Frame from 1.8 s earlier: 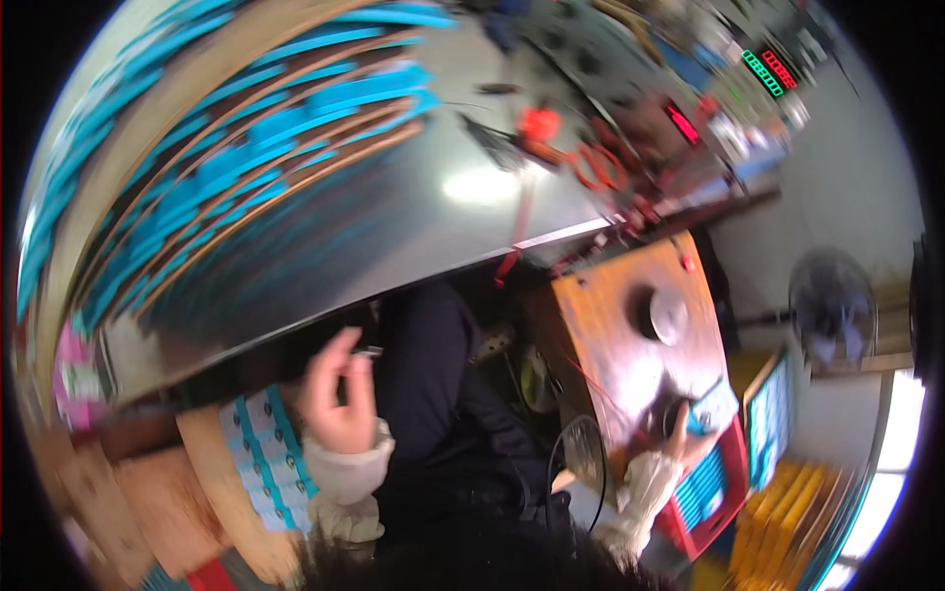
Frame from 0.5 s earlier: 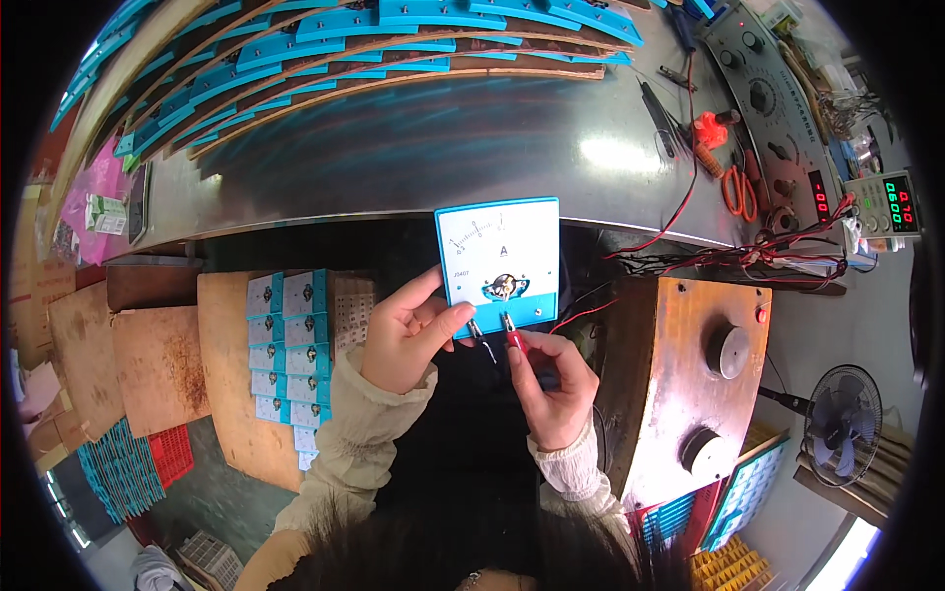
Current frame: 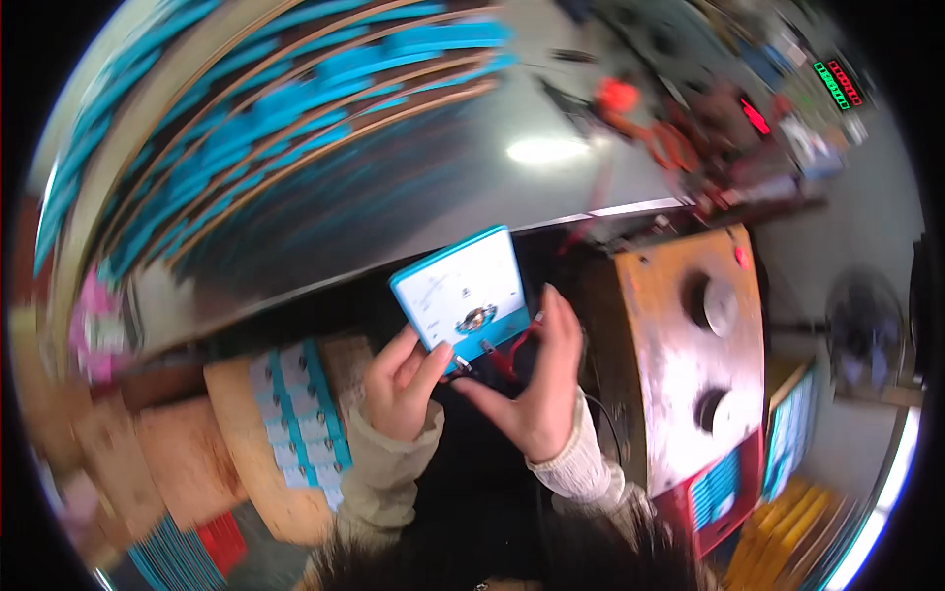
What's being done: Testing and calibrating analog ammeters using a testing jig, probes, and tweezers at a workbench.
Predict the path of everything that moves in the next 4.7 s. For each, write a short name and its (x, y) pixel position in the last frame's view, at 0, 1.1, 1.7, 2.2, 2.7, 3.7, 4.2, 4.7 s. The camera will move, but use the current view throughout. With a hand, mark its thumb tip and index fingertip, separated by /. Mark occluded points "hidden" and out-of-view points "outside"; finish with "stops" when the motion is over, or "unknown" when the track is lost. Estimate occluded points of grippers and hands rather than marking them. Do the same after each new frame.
blue and white analog ammeter: (464, 300) (732, 401) (731, 401) (732, 402) (722, 375) (457, 300) (471, 296) (452, 267)
black alligator clip test lead: (462, 366) (544, 373) (534, 363) (529, 362) (539, 360) (460, 373) (473, 367) hidden
left hand: (441, 351)/(431, 310) (531, 383)/(548, 345) (520, 373)/(536, 339) (518, 373)/(533, 339) (530, 370)/(543, 349) (433, 342)/(435, 310) (446, 335)/(450, 306) (437, 341)/(417, 313)
right hand: (469, 380)/(546, 296) (709, 388)/(742, 420) (708, 388)/(741, 420) (709, 389)/(742, 421) (693, 375)/(744, 396) (489, 374)/(502, 356) (503, 375)/(512, 357) (497, 366)/(499, 344)

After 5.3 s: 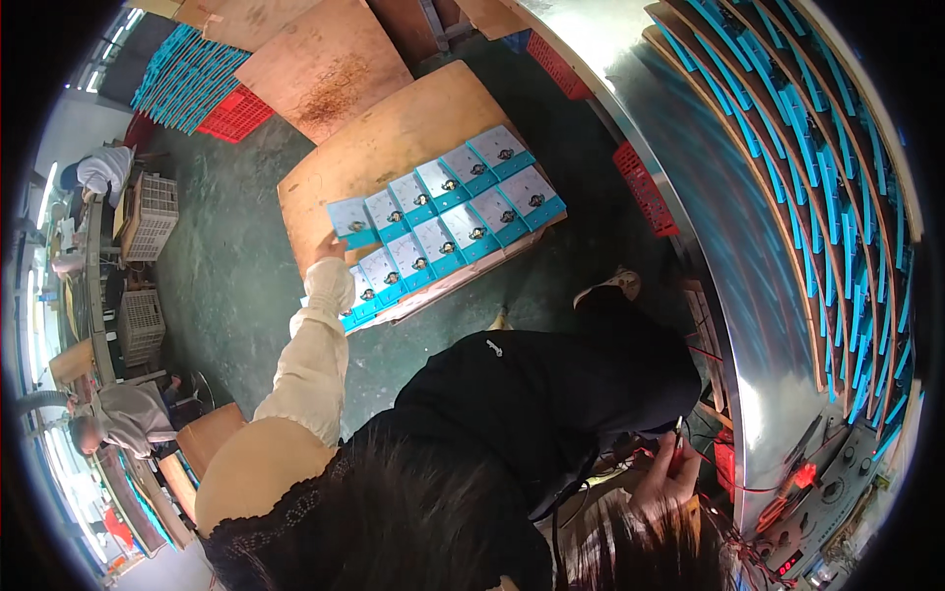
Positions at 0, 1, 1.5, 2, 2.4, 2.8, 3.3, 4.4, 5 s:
blue and white analog ammeter: (353, 223) (376, 231) stops
blue and white analog ammeter: hidden hidden outside (731, 409) (716, 411) (718, 419) (689, 478) outside outside
red alligator clip test lead: (678, 448) (641, 453) (647, 476) (650, 461) (666, 473) (668, 462) hidden hidden hidden
black alligator clip test lead: hidden (644, 437) (652, 458) (664, 434) (663, 437) (669, 447) hidden (647, 457) (646, 456)
right hand: (668, 437)/(676, 435) (632, 446)/(648, 446) (645, 460)/(652, 466) (644, 439)/(664, 447) (654, 467)/(674, 473) (654, 463)/(669, 473) (643, 467)/(694, 518) (576, 584)/outside (583, 586)/outside

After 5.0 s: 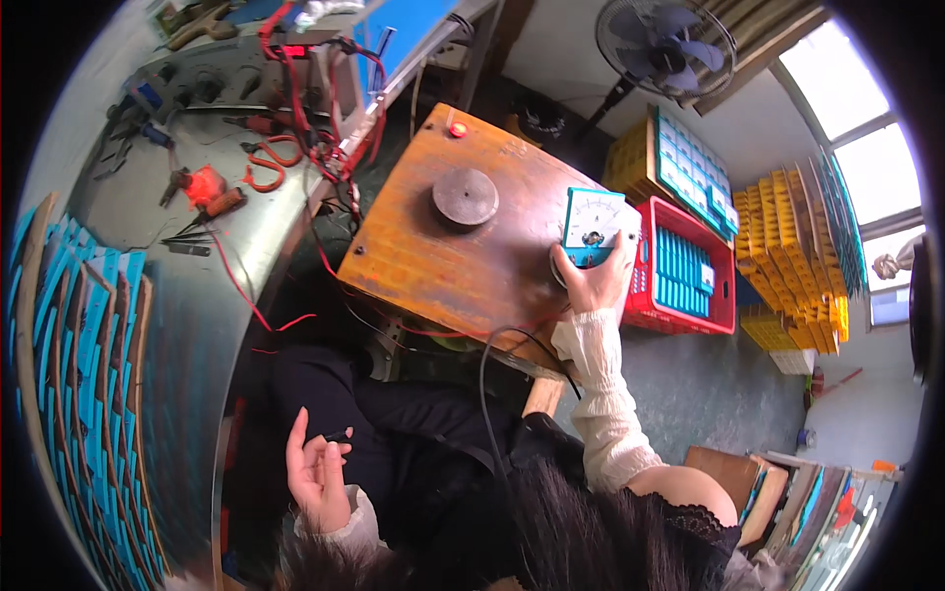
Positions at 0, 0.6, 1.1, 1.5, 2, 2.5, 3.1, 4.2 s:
blue and white analog ammeter: (600, 228) (512, 148) (332, 389) (318, 397) (319, 396) (328, 385) (319, 369) (451, 574)
red alligator clip test lead: hidden hidden (330, 460) (326, 464) (328, 459) (342, 452) (330, 447) (324, 392)
black alligator clip test lead: (337, 437) (315, 474) (313, 485) (315, 496) (318, 488) (322, 483) (311, 487) hidden
left hand: (332, 445)/(302, 409) (317, 483)/(298, 461) (294, 482)/(270, 460) (290, 496)/(259, 471) (292, 489)/(262, 463) (287, 478)/(266, 449) (279, 481)/(255, 449) outside
right hand: (557, 247)/(627, 230) (461, 193)/(520, 158) (332, 479)/(299, 396) (339, 476)/(332, 462) (339, 471)/(331, 453) (347, 465)/(340, 445) (336, 457)/(329, 441) (322, 410)/(317, 393)

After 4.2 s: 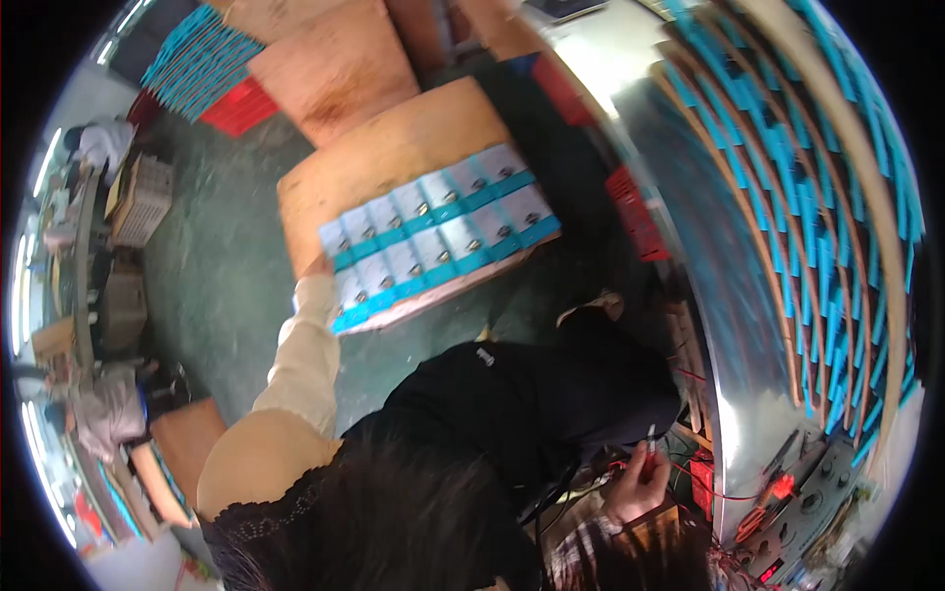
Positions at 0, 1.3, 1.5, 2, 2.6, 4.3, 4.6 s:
blue and white analog ammeter: (337, 244) (353, 252) stops
blue and white analog ammeter: hidden (733, 301) (713, 380) (694, 410) (694, 417) outside outside
red alligator clip test lead: (648, 462) (638, 474) (636, 478) (645, 476) (652, 465) hidden hidden
black alligator clip test lead: hidden (644, 455) (650, 452) (645, 435) (648, 440) hidden hidden
left hand: (327, 267)/(326, 261) (694, 299)/(703, 259) (696, 382)/(705, 354) (674, 410)/(687, 379) (676, 420)/(689, 389) unknown
right hand: (641, 447)/(649, 447) (632, 466)/(643, 469) (636, 460)/(655, 464) (634, 464)/(648, 473) (646, 459)/(653, 473) outside outside

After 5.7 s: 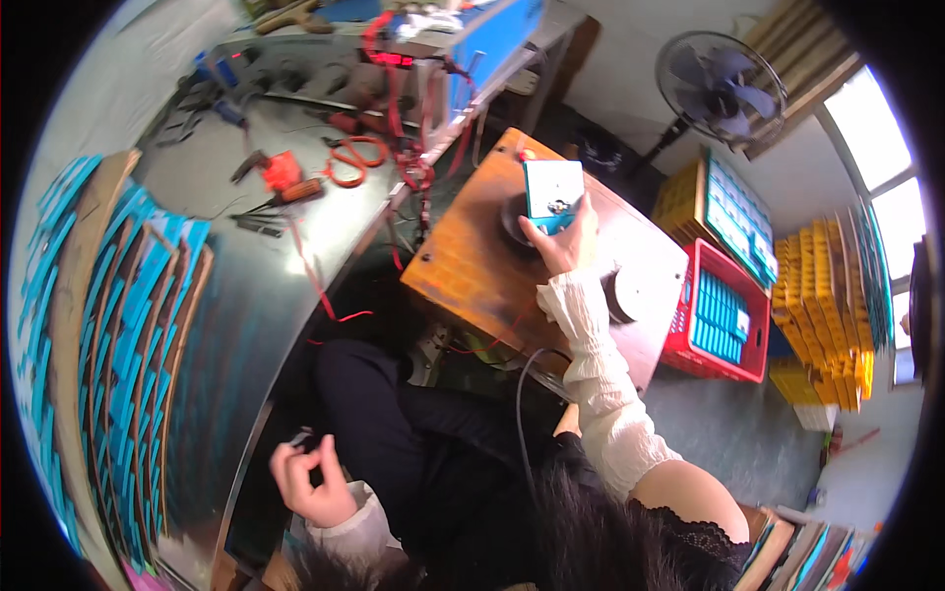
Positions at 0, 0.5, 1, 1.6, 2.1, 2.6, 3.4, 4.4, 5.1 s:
blue and white analog ammeter: (554, 195) (540, 190) (302, 440) (309, 432) (311, 427) (317, 420) (297, 570) outside outside
red alligator clip test lead: hidden hidden (359, 457) (373, 448) (375, 445) (381, 441) (350, 498) (371, 408) (428, 362)
black alligator clip test lead: (301, 439) (351, 441) (344, 487) (348, 483) (351, 475) (356, 469) (337, 504) (352, 415) (407, 365)
left hand: (321, 444)/(319, 453) (366, 442)/(336, 423) (319, 484)/(285, 456) (320, 475)/(287, 446) (321, 468)/(290, 441) (328, 463)/(295, 434) (321, 574)/(327, 579) outside unknown
right hand: (522, 223)/(589, 192) (506, 229)/(551, 181) (366, 471)/(357, 447) (382, 460)/(374, 445) (382, 456)/(376, 442) (386, 454)/(381, 437) (355, 507)/(340, 505) (362, 422)/(361, 406) (412, 377)/(418, 362)

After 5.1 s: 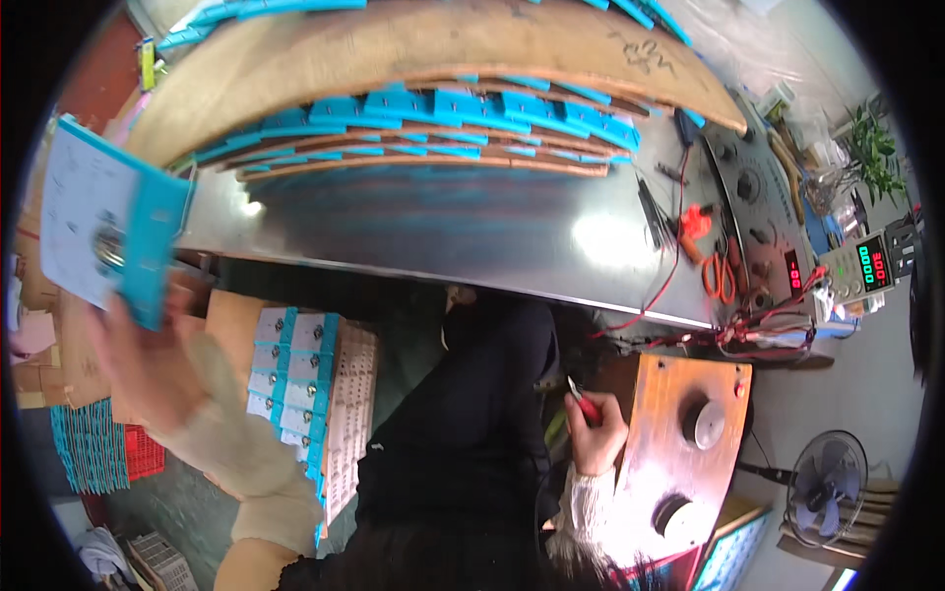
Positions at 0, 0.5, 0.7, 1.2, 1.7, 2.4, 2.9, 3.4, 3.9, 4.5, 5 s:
blue and white analog ammeter: (112, 222) (509, 310) (514, 318) (521, 321) (577, 371) (687, 525) (687, 525) (688, 525) (698, 525) (459, 320) (478, 331)
red alligator clip test lead: (586, 406) (517, 408) (527, 407) (540, 386) hidden hidden hidden hidden hidden (475, 388) (493, 394)
black alligator clip test lead: (574, 390) (501, 381) (495, 383) (508, 385) (527, 392) (548, 400) (532, 406) (521, 411) (492, 400) (445, 382) (460, 391)
left hand: (118, 277)/(111, 238) (485, 349)/(472, 290) (481, 350)/(477, 301) (495, 355)/(492, 306) (544, 412)/(551, 357) (542, 368)/(555, 366) (527, 407)/(543, 387) (515, 420)/(534, 398) (542, 419)/(559, 396) (439, 364)/(423, 302) (455, 365)/(445, 310)
right hand: (567, 399)/(580, 397) (497, 397)/(515, 389) (510, 408)/(533, 401) (527, 393)/(547, 395) (525, 409)/(630, 378) (667, 507)/(686, 545) (668, 506)/(690, 545) (668, 507)/(691, 545) (680, 507)/(697, 525) (457, 400)/(501, 351) (485, 408)/(499, 394)

